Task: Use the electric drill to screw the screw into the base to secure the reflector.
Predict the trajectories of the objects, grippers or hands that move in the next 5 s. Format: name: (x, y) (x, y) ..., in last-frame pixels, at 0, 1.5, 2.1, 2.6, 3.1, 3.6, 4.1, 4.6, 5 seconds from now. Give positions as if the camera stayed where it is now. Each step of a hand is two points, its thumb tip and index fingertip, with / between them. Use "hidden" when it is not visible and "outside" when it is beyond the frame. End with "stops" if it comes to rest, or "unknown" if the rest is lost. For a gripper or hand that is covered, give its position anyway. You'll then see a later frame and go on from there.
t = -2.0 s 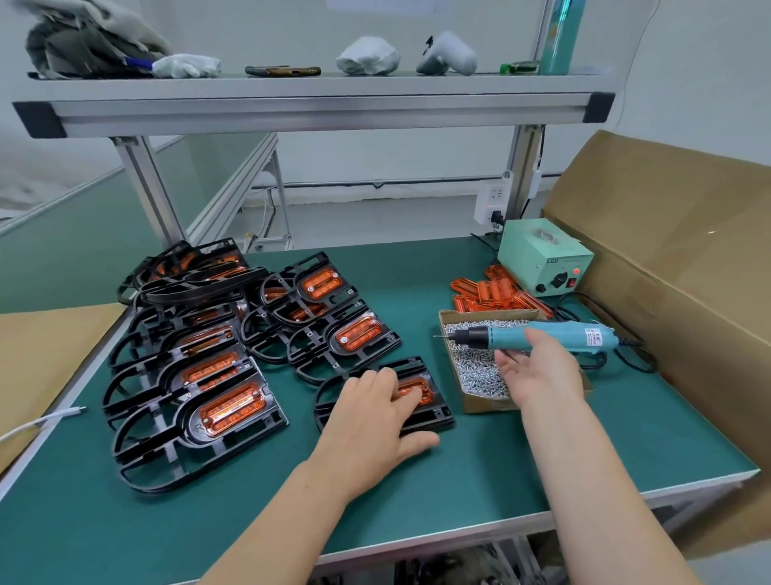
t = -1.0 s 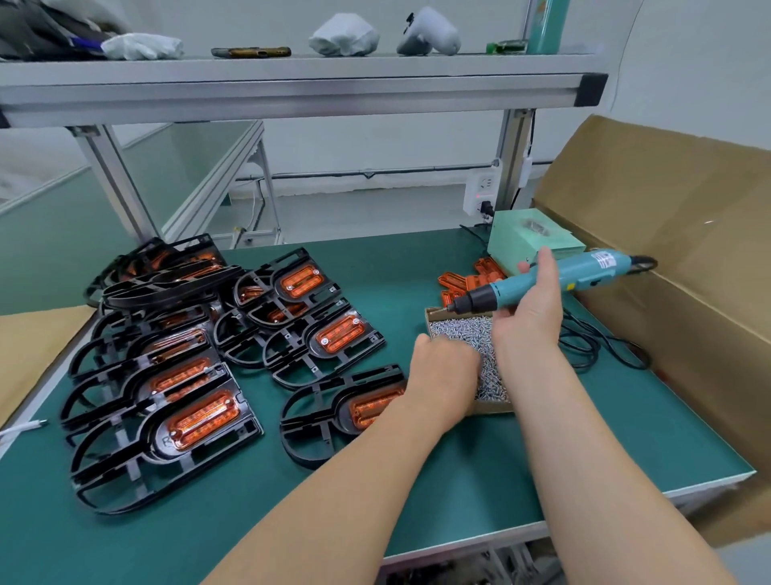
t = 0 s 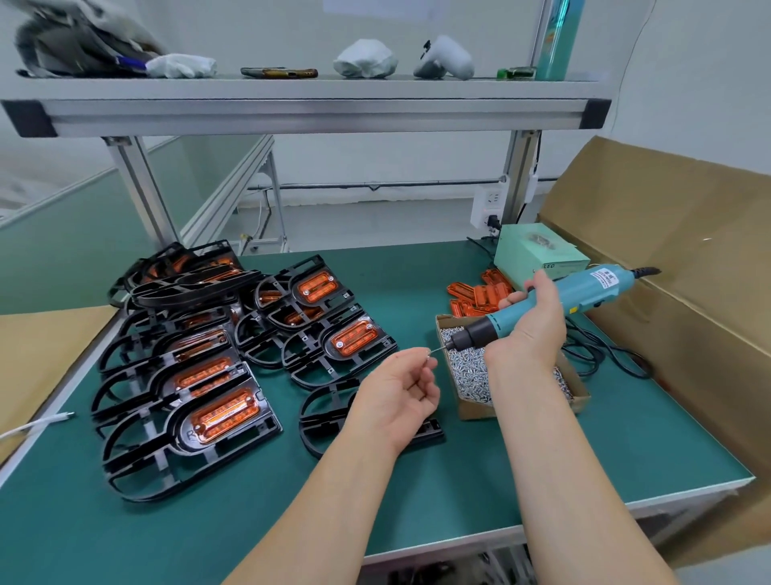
teal electric screwdriver: (545, 304) (569, 287) (538, 280) (477, 275) (449, 282) (416, 287) (413, 289) (523, 240) (548, 249)
small silver screw: (431, 352) (461, 345) (444, 360) (419, 392) (412, 400) hidden hidden hidden hidden
left hand: (433, 357)/(426, 356) (458, 356)/(457, 351) (435, 371)/(439, 363) (411, 400)/(410, 406) (407, 401)/(407, 407) (406, 401)/(402, 413) (406, 398)/(399, 415) (434, 373)/(430, 377) (475, 376)/(477, 373)
right hand: (527, 271)/(526, 285) (540, 264)/(552, 269) (507, 260)/(514, 269) (441, 272)/(455, 286) (412, 279)/(425, 296) (382, 294)/(400, 307) (374, 298)/(384, 304) (484, 232)/(494, 246) (511, 237)/(524, 257)

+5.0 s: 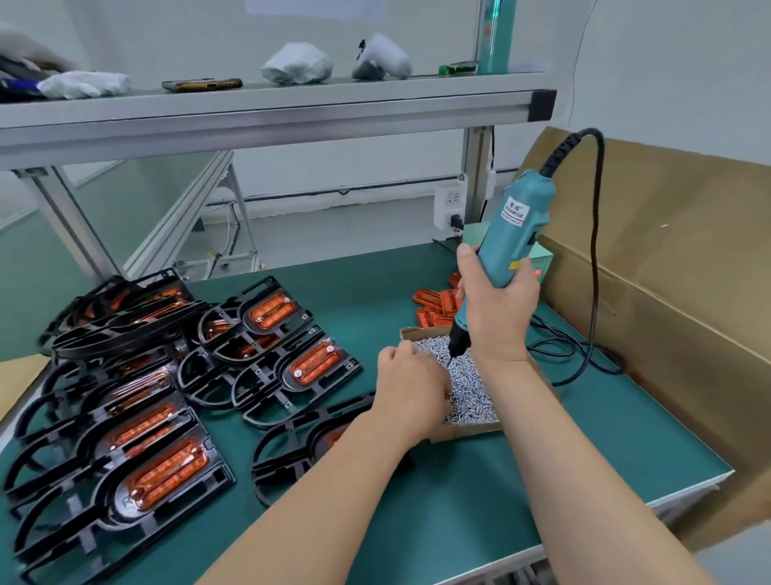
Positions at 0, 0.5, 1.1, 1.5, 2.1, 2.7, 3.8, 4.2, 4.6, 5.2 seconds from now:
teal electric screwdriver: (502, 253) (506, 265) (513, 269) (511, 268) (490, 270) (484, 273) (417, 285) (348, 298) (302, 307) (272, 319)
black plastic base with orange reflector: (323, 446) (323, 446) (323, 446) (323, 446) (323, 446) (323, 446) (323, 446) (319, 462) (306, 469) (299, 471)
small silver screw: hidden hidden hidden hidden (391, 380) (388, 383) (330, 415) (330, 437) hidden hidden
left hand: (444, 391)/(447, 387) (445, 384)/(451, 388) (445, 385)/(455, 384) (414, 380)/(416, 379) (389, 392)/(388, 383) (386, 398)/(383, 387) (324, 416)/(315, 366) (345, 502)/(290, 401) (348, 503)/(278, 396) (347, 501)/(274, 396)
right hand: (463, 244)/(479, 264) (471, 253)/(484, 271) (474, 251)/(486, 271) (474, 250)/(488, 264) (453, 246)/(464, 266) (445, 251)/(456, 269) (378, 270)/(394, 284) (307, 296)/(331, 311) (265, 320)/(289, 329) (240, 335)/(258, 338)

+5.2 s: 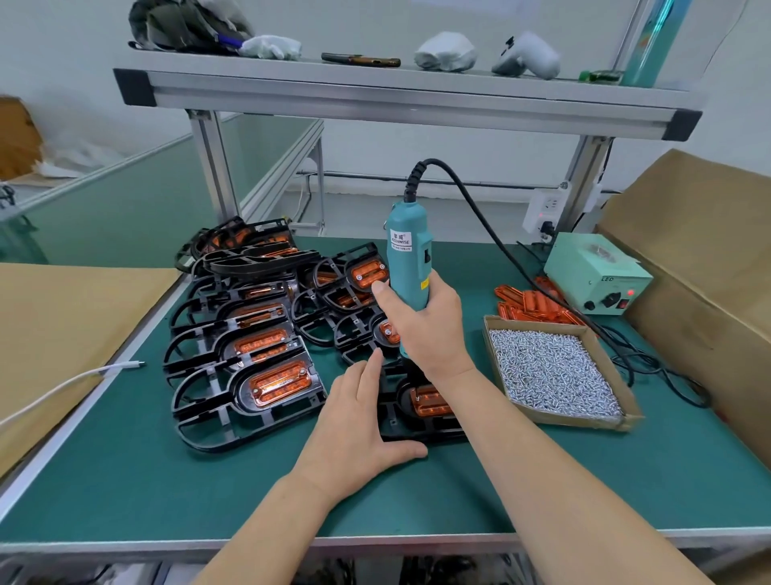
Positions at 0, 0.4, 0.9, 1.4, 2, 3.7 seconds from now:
teal electric screwdriver: (410, 271) (404, 275) (407, 279) (448, 256) (578, 317) (582, 345)
black plastic base with orange reflector: (395, 408) (395, 407) (396, 407) (408, 405) (417, 402) (372, 350)
left hand: (429, 445)/(377, 343) (429, 443)/(376, 341) (428, 445)/(376, 341) (428, 445)/(375, 341) (428, 445)/(376, 339) (380, 394)/(333, 332)
right hand: (375, 280)/(389, 286) (371, 289)/(384, 292) (373, 296)/(389, 300) (404, 259)/(415, 271) (585, 291)/(570, 302) (537, 349)/(540, 345)

